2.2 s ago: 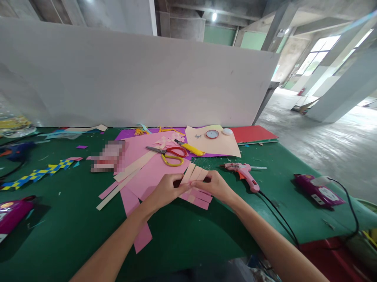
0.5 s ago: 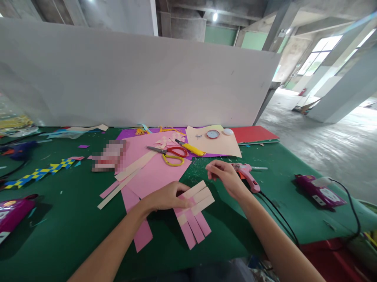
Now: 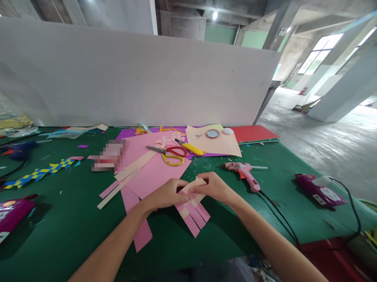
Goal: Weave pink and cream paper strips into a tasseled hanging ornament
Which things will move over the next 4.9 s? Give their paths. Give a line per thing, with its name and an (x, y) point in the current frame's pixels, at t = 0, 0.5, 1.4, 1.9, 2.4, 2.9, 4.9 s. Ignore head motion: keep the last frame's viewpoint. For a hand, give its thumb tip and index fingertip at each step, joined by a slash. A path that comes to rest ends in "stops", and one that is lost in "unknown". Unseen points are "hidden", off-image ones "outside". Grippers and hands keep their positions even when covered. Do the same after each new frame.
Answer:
woven pink and cream paper strips: (192, 206) (192, 204) (192, 195) (192, 197) (192, 200) (191, 200) (192, 187)
left hand: (192, 197)/(187, 198) (191, 195)/(189, 198) (190, 188)/(187, 191) (193, 189)/(187, 193) (192, 191)/(188, 195) (190, 193)/(189, 195) (192, 180)/(186, 187)
right hand: (191, 189)/(203, 189) (200, 177)/(201, 182) (195, 183)/(203, 187) (192, 187)/(199, 184) (195, 187)/(201, 192) (198, 182)/(199, 186) (202, 171)/(203, 178)

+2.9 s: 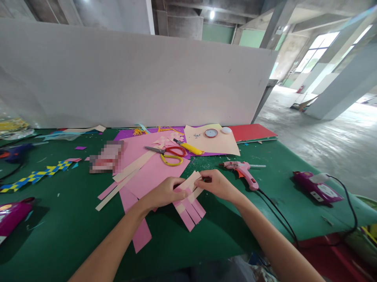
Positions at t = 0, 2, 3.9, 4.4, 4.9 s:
woven pink and cream paper strips: (190, 200) (191, 186) (190, 175) (189, 175) (186, 178)
left hand: (188, 193)/(187, 195) (190, 180)/(184, 187) unknown
right hand: (196, 182)/(198, 186) (200, 171)/(201, 177) (197, 173)/(204, 179) (196, 174)/(203, 181) (192, 175)/(199, 183)

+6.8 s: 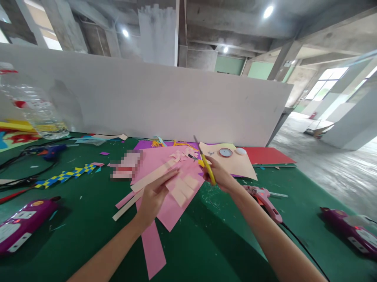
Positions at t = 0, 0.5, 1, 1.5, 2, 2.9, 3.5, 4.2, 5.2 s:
woven pink and cream paper strips: (183, 179) (190, 196) (186, 206) (190, 201) (188, 199) (180, 200) (184, 203) (190, 207) (190, 208)
scissors with red and yellow handles: (204, 161) (204, 179) (197, 190) (204, 183) (208, 181) (221, 209) (223, 217) (229, 221) (227, 224)
left hand: (172, 183)/(178, 172) (176, 197)/(189, 180) (184, 189)/(181, 197) (158, 168)/(170, 170) (188, 196)/(179, 206) (175, 187)/(168, 195) (185, 195)/(168, 201) (191, 203)/(171, 207) (188, 197)/(172, 208)
right hand: (200, 167)/(199, 160) (198, 193)/(198, 173) (191, 206)/(193, 178) (198, 197)/(197, 174) (203, 195)/(202, 171) (212, 214)/(214, 202) (215, 228)/(213, 213) (220, 225)/(219, 228) (218, 225)/(219, 231)

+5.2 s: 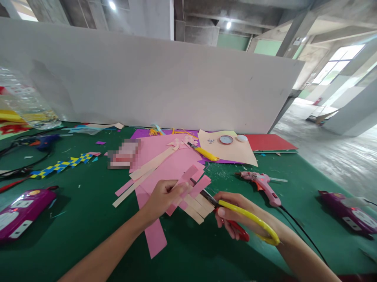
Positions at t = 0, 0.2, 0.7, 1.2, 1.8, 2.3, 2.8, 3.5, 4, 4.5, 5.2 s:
woven pink and cream paper strips: (188, 195) (189, 195) (189, 197) (187, 197) (187, 197) (187, 197) (187, 194) (185, 190) (186, 184) (192, 194) (193, 192)
scissors with red and yellow handles: (227, 210) (225, 210) (223, 210) (221, 209) (220, 210) (219, 209) (220, 189) (216, 185) (223, 174) (220, 186) (220, 183)
left hand: (187, 184)/(170, 195) (188, 187)/(171, 196) (189, 188)/(172, 195) (188, 185)/(171, 195) (187, 184)/(173, 195) (187, 183)/(172, 194) (186, 182)/(171, 192) (184, 178)/(175, 190) (188, 185)/(189, 185) (185, 193)/(195, 188) (192, 190)/(182, 197)
right hand: (217, 211)/(218, 216) (215, 210)/(216, 215) (212, 213)/(212, 214) (210, 212)/(212, 215) (207, 213)/(210, 211) (207, 212)/(211, 212) (218, 195)/(212, 192) (203, 194)/(205, 183) (212, 176)/(216, 168) (202, 190)/(210, 181) (203, 186)/(210, 177)

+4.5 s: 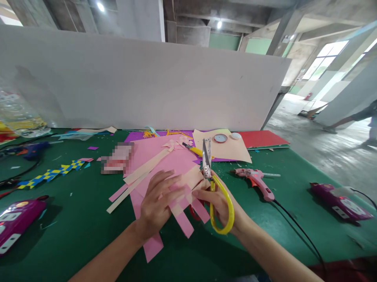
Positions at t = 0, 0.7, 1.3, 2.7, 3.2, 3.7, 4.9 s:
woven pink and cream paper strips: (185, 196) (187, 194) (180, 189) (185, 196) stops
scissors with red and yellow handles: (212, 186) (213, 183) (227, 208) (221, 211) (217, 209) stops
left hand: (179, 195)/(187, 190) (186, 192)/(176, 199) (179, 183)/(170, 196) (186, 187)/(170, 199) (185, 188)/(170, 199) (186, 188)/(175, 199) (185, 185)/(171, 198)
right hand: (194, 191)/(203, 182) (195, 187)/(203, 177) (216, 213)/(217, 201) (207, 214)/(210, 217) (205, 214)/(207, 214) (203, 212)/(212, 213) (203, 216)/(207, 208)

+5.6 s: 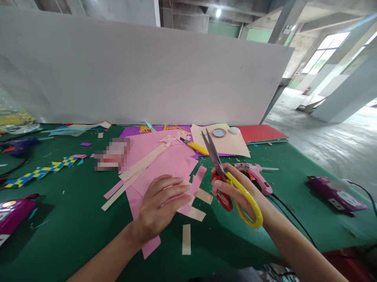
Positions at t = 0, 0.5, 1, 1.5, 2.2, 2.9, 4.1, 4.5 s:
woven pink and cream paper strips: (190, 196) (190, 196) (193, 200) (181, 181) (172, 163) (184, 181) (174, 167) (177, 170)
scissors with red and yellow handles: (208, 201) (206, 198) (203, 198) (211, 174) (203, 175) (220, 171) (250, 198) (228, 194)
left hand: (180, 197)/(194, 198) (183, 198)/(192, 193) (190, 204)/(195, 205) (174, 183)/(177, 182) (170, 158)/(168, 159) (187, 176)/(183, 177) (186, 177)/(185, 181) (189, 179)/(186, 180)

